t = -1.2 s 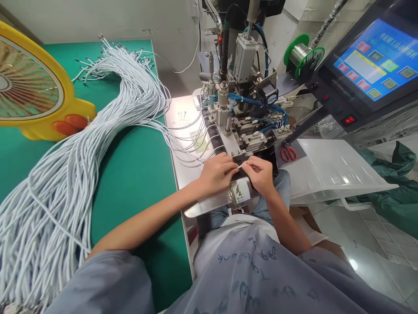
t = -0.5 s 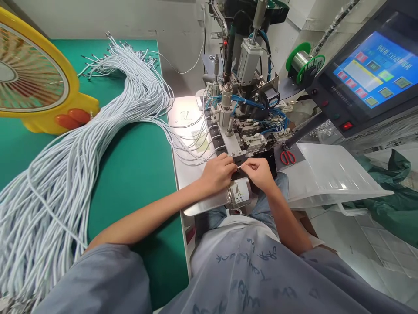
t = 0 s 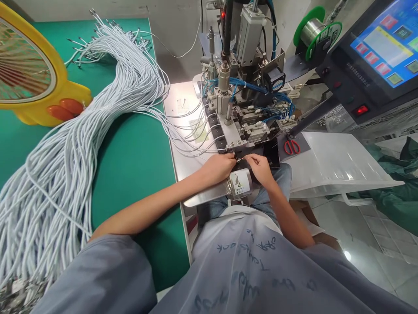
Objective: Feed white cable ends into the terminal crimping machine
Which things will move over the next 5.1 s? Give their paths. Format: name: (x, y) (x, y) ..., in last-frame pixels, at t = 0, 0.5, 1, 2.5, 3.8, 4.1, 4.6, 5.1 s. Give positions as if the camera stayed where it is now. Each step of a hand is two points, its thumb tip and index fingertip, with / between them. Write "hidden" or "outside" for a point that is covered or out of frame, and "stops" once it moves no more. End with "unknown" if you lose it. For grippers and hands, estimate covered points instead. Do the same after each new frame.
white cable with stripped end: (237, 159) (237, 158) (236, 157) (212, 154) (194, 153) stops
white cable with metal connector: hidden hidden hidden hidden (164, 21) (140, 19) (209, 103) (221, 111)
left hand: (231, 164)/(230, 169) (230, 163)/(235, 165) (230, 164)/(235, 164) (210, 153)/(213, 155) (158, 11)/(170, 42) (139, 22)/(167, 61) (210, 106)/(213, 117) (222, 113)/(217, 128)
right hand: (246, 158)/(242, 161) (241, 158)/(241, 161) (242, 159)/(241, 162) (241, 171)/(239, 178) (229, 174)/(229, 183) (228, 174)/(228, 182) (235, 163)/(232, 172) (232, 107)/(233, 121)

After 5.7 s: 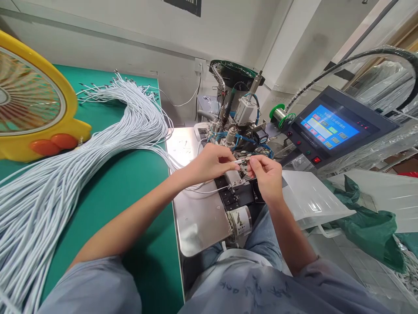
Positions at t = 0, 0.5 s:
left hand: (243, 166)/(234, 170) (242, 162)/(225, 171)

